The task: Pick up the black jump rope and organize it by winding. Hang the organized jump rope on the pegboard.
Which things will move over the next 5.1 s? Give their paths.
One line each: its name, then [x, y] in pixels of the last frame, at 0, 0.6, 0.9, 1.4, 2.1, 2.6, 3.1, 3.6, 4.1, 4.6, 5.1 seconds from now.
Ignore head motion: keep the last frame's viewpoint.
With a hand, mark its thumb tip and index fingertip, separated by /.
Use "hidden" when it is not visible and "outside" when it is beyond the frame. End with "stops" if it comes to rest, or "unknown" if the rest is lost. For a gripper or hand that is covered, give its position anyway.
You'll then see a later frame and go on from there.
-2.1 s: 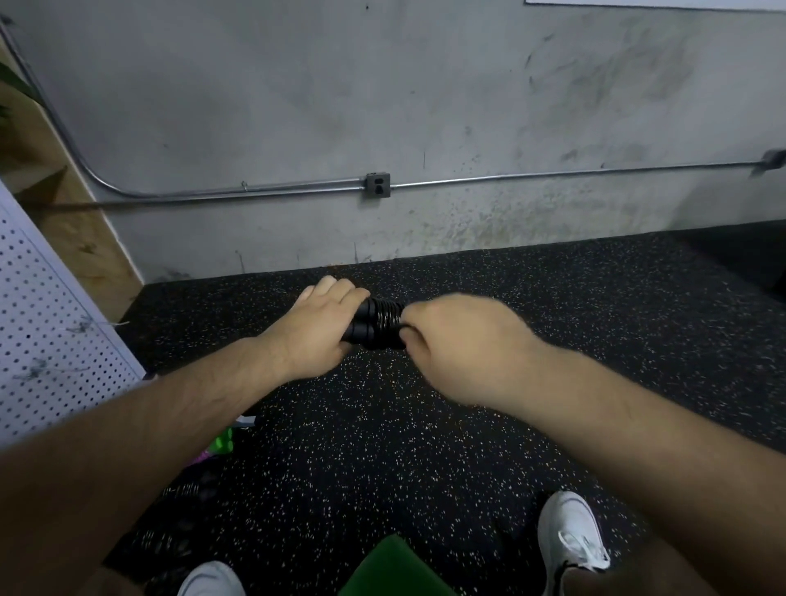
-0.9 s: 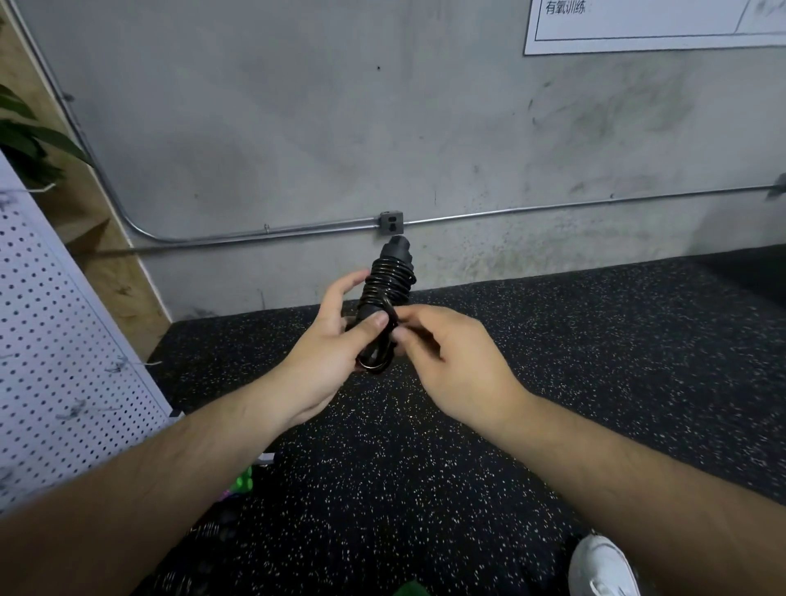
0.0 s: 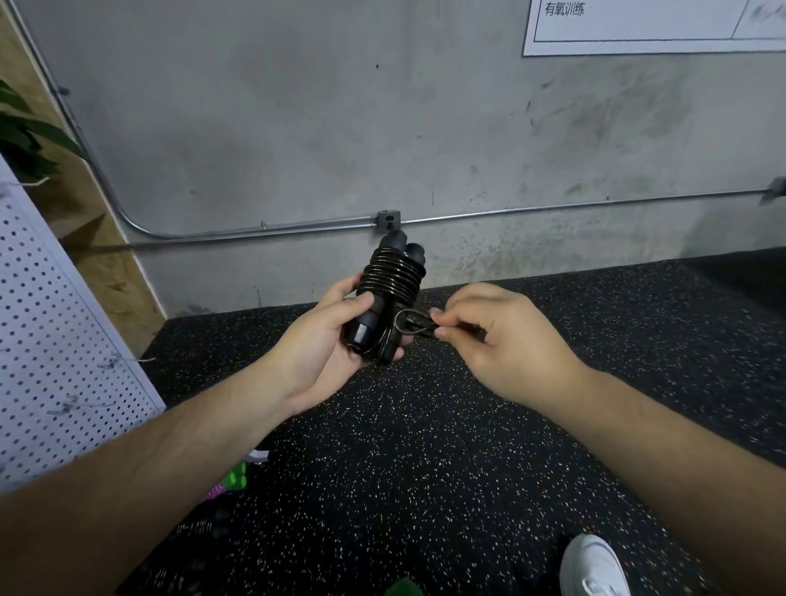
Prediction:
black jump rope: [387, 292] [394, 289] [401, 295] [398, 288] [392, 299] [407, 298] [376, 308] [293, 330] [135, 372] [47, 382] [55, 408]
left hand: [375, 302]/[384, 277] [383, 296]/[384, 270] [385, 303]/[387, 271] [386, 308]/[382, 265] [398, 345]/[383, 302] [400, 351]/[391, 292] [372, 304]/[373, 292] [282, 297]/[288, 295] [74, 326]/[89, 335] outside outside
right hand: [440, 329]/[438, 331] [431, 341]/[428, 340] [417, 347]/[413, 348] [409, 334]/[417, 304] [399, 326]/[388, 343] [389, 328]/[408, 342] [382, 321]/[367, 310] [296, 299]/[276, 277] [111, 328]/[91, 311] [27, 347]/outside [35, 380]/[9, 357]

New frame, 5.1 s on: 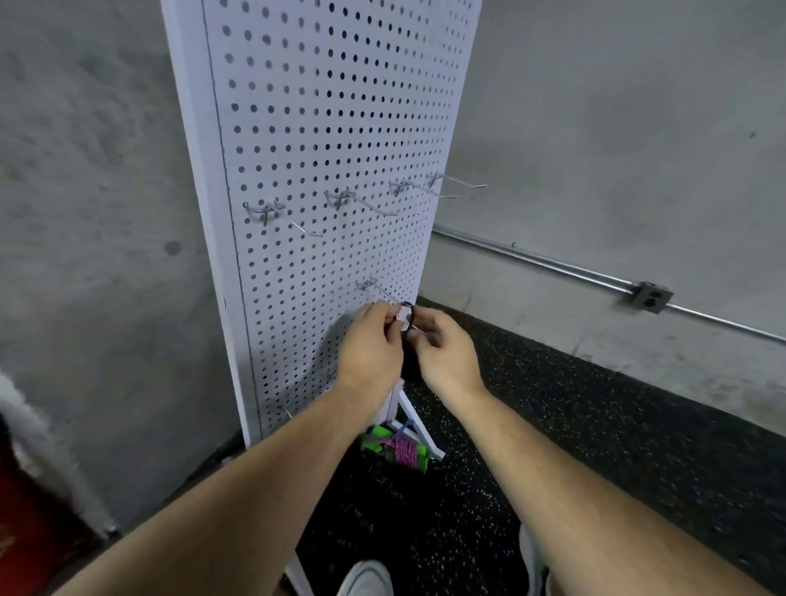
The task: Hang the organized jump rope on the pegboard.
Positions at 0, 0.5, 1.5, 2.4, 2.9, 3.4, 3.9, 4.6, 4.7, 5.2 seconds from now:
black jump rope: [410, 361] [397, 345] stops
black jump rope: hidden hidden [340, 484] [419, 521] [370, 252] outside [311, 31] [330, 48] stops
left hand: [396, 322]/[399, 307] [400, 419]/[398, 388] [347, 490]/[343, 476] [409, 444]/[423, 445] [357, 13]/outside outside outside [426, 421]/[417, 380] [419, 458]/[412, 420] [384, 497]/[375, 464]
right hand: [415, 336]/[407, 311] [411, 411]/[410, 381] [349, 477]/[343, 463] [428, 428]/[417, 407] [399, 3]/outside outside outside [434, 423]/[427, 382] [426, 461]/[418, 426] [396, 493]/[398, 461]

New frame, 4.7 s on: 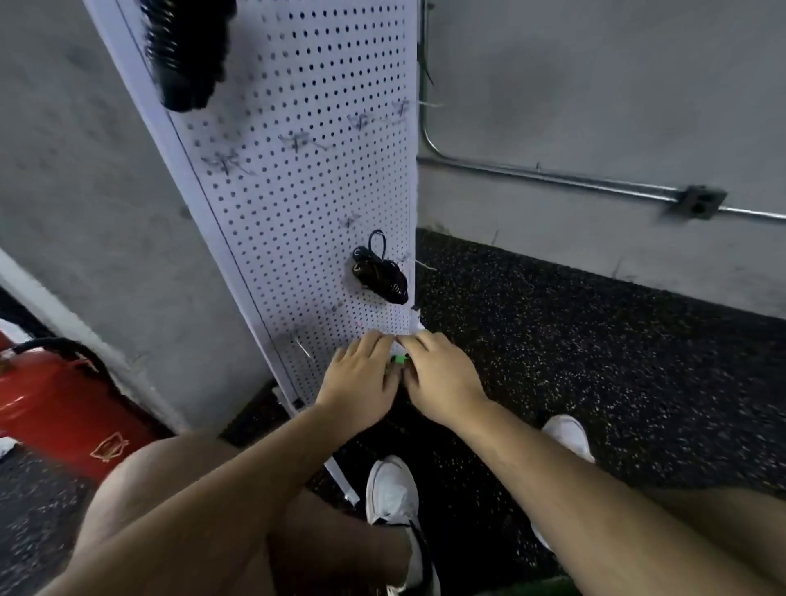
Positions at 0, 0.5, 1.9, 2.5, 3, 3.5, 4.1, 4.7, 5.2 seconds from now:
black jump rope: hidden [402, 400] [393, 239] outside outside outside stops
pink jump rope with green handles: [399, 359] [399, 359] [399, 359] [399, 359] [399, 359] [399, 359] [399, 359] [416, 370] [446, 322]
left hand: [398, 365]/[394, 336] [398, 409]/[391, 384] [379, 130]/[387, 128] outside outside [402, 258]/[405, 225] [404, 408]/[400, 385] [411, 376]/[406, 381] [449, 302]/[432, 294]
right hand: [405, 367]/[400, 340] [409, 406]/[411, 380] [395, 105]/[381, 92] outside outside [413, 265]/[410, 243] [423, 396]/[423, 376] [413, 390]/[426, 364] [465, 345]/[461, 315]

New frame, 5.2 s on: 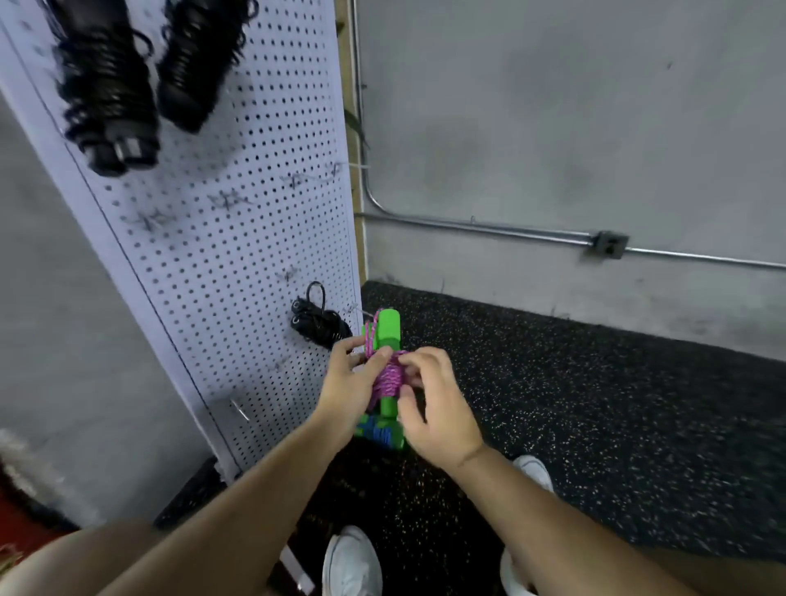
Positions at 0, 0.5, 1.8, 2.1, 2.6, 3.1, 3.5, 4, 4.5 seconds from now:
pink jump rope with green handles: [387, 369] [372, 290] [300, 27] [297, 34] [292, 64] [279, 73] stops
left hand: [388, 348]/[372, 341] [374, 238]/[378, 255] outside outside outside outside [362, 386]/[353, 375] [346, 491]/[339, 458] [343, 482]/[346, 473]
right hand: [405, 389]/[400, 359] [386, 241]/[368, 219] outside outside outside [316, 18]/[309, 14] [368, 397]/[366, 384] [367, 489]/[366, 456] [349, 493]/[362, 466]

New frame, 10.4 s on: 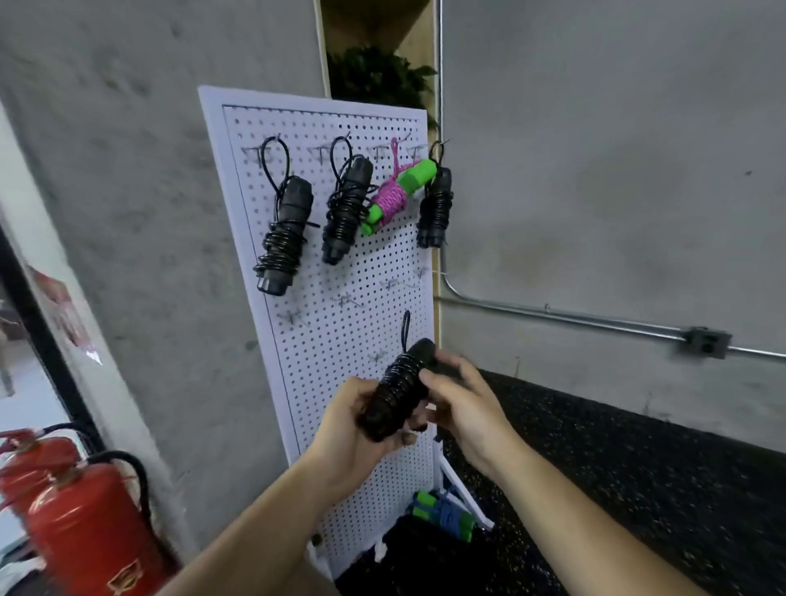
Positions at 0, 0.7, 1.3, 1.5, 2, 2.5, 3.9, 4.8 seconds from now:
black jump rope: [398, 390] [326, 379] [316, 389] stops
black jump rope: hidden hidden hidden hidden [385, 588] outside [378, 431] [374, 364]
left hand: [383, 386]/[418, 395] [317, 396]/[311, 363] [331, 457]/[313, 417] [354, 495]/[346, 455] outside/[380, 580] outside/[384, 594] [370, 463]/[364, 422] [366, 389]/[356, 350]
right hand: [420, 376]/[426, 356] [318, 377]/[344, 338] [336, 429]/[333, 393] [355, 483]/[350, 448] outside/[398, 565] outside [355, 424]/[385, 387] [359, 355]/[389, 313]

